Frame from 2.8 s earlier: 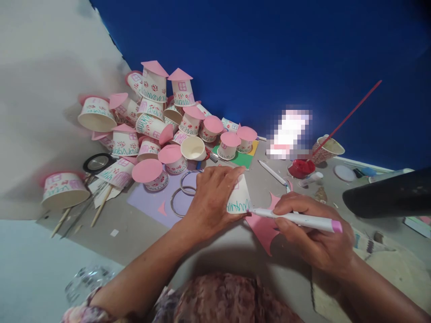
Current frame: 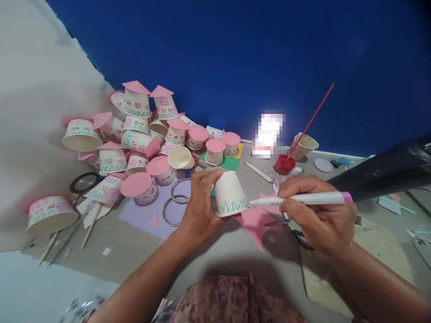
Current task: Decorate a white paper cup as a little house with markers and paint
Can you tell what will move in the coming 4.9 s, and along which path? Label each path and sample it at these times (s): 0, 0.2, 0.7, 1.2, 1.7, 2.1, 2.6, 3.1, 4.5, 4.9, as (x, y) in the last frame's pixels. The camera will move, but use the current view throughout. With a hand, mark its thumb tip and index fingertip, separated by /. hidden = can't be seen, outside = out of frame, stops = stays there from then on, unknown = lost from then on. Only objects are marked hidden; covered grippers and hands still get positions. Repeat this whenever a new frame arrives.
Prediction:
white paper cup with drawn grass and windows: (230, 194) (230, 195) (231, 194) (231, 195) (229, 193) (228, 193) (219, 193) (232, 199) (236, 194) (232, 192)
white marker with pink end: (300, 200) (293, 205) (296, 205) (299, 206) (307, 207) (308, 205) (313, 204) (308, 222) (292, 198) (300, 218)
left hand: (241, 207)/(227, 172) (242, 208)/(227, 174) (245, 211)/(226, 173) (245, 213)/(225, 173) (245, 220)/(219, 171) (247, 224)/(215, 172) (220, 215)/(218, 171) (214, 208)/(241, 188) (236, 218)/(230, 171) (239, 215)/(229, 172)
right hand: (280, 199)/(277, 201) (276, 203)/(272, 208) (278, 205)/(277, 212) (281, 206)/(280, 213) (284, 206)/(285, 214) (286, 203)/(285, 209) (288, 201)/(290, 208) (282, 220)/(284, 221) (266, 209)/(259, 188) (283, 217)/(271, 217)

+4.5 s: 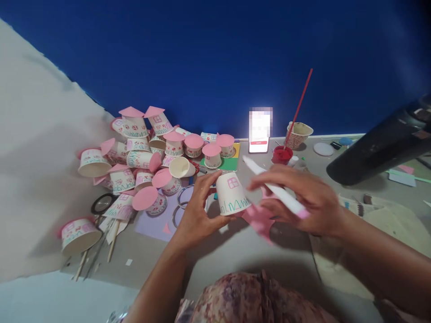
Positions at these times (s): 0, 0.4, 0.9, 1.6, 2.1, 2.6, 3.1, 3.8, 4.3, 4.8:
white marker with pink end: (276, 188) (281, 206) (293, 191) (281, 204) (284, 200) (274, 209) (282, 207) (295, 191) (289, 202) (293, 194)
right hand: (256, 203)/(244, 184) (267, 207)/(255, 209) (281, 191)/(265, 195) (269, 208)/(254, 213) (270, 200)/(259, 207) (263, 211)/(249, 217) (266, 207)/(256, 214) (279, 192)/(269, 196) (271, 203)/(256, 212) (279, 193)/(265, 199)

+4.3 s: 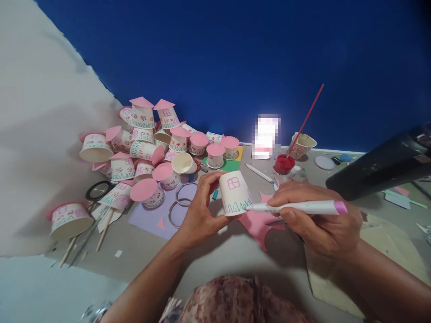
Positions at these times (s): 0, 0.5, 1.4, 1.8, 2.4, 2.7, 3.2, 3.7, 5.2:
white paper cup with drawn grass and windows: (234, 193) (234, 193) (220, 182) (228, 184) (231, 195) (239, 195) (232, 193) stops
white marker with pink end: (296, 207) (301, 199) (307, 180) (285, 177) (268, 174) (262, 180) (289, 203) (288, 221) (287, 214)
left hand: (240, 214)/(226, 175) (239, 213)/(225, 175) (196, 186)/(228, 179) (213, 182)/(240, 191) (233, 223)/(235, 182) (235, 231)/(226, 168) (228, 212)/(227, 175) (225, 211)/(225, 175) (227, 211)/(230, 179)
right hand: (276, 207)/(263, 213) (285, 198)/(273, 202) (284, 180)/(278, 174) (269, 183)/(266, 173) (252, 211)/(255, 165) (245, 214)/(248, 173) (274, 207)/(262, 201) (270, 219)/(262, 231) (268, 210)/(265, 223)

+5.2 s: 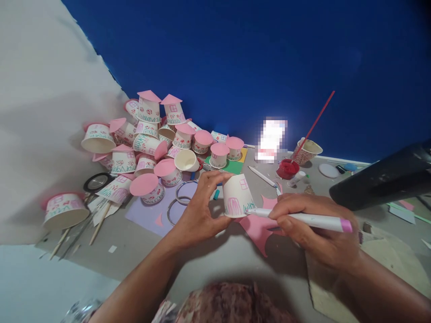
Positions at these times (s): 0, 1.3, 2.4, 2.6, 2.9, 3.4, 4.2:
white paper cup with drawn grass and windows: (238, 196) (238, 193) (226, 183) (224, 180) (223, 185) (240, 190) (234, 185)
white marker with pink end: (300, 219) (323, 209) (261, 188) (253, 186) (254, 186) (255, 180) (255, 180)
left hand: (229, 212)/(235, 179) (231, 210)/(230, 174) (225, 201)/(223, 166) (224, 194)/(219, 165) (220, 193)/(220, 172) (244, 207)/(235, 174) (223, 199)/(224, 168)
right hand: (277, 214)/(274, 227) (291, 204)/(287, 215) (270, 201)/(250, 184) (265, 206)/(247, 193) (267, 205)/(249, 194) (244, 221)/(241, 176) (287, 170)/(281, 168)

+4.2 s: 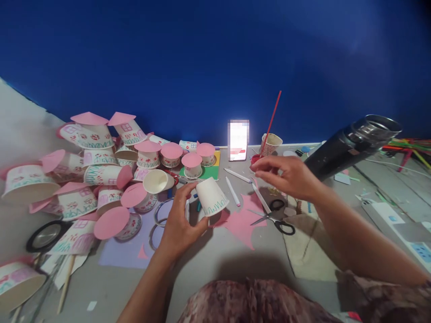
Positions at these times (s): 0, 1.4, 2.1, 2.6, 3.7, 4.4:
white paper cup with drawn grass and windows: (211, 197) (206, 197) (209, 200) (210, 201) (201, 194) (208, 200)
white marker with green end: (261, 198) (247, 162) (247, 170) (250, 175) (251, 194) (253, 199)
left hand: (204, 213)/(198, 184) (206, 218)/(195, 187) (209, 220)/(201, 187) (213, 219)/(201, 187) (202, 204)/(187, 184) (211, 208)/(200, 187)
right hand: (254, 173)/(250, 171) (247, 155)/(241, 159) (241, 167)/(243, 170) (243, 173)/(242, 175) (269, 207)/(248, 201) (266, 130)/(269, 138)

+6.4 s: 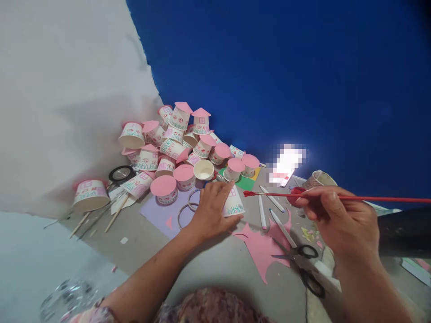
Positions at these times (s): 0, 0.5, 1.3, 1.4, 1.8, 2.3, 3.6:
white paper cup with drawn grass and windows: (232, 202) (233, 205) (235, 207) (235, 208) (235, 208) (236, 210) (236, 211)
long red paintbrush: (340, 197) (330, 206) (323, 210) stops
left hand: (240, 215)/(236, 183) (241, 220)/(234, 186) (248, 231)/(235, 179) (248, 231)/(236, 178) (248, 231)/(234, 178) (250, 236)/(236, 180) (252, 240)/(237, 179)
right hand: (322, 190)/(307, 194) (294, 201)/(285, 204) (294, 205)/(285, 207) (300, 203)/(290, 205) stops

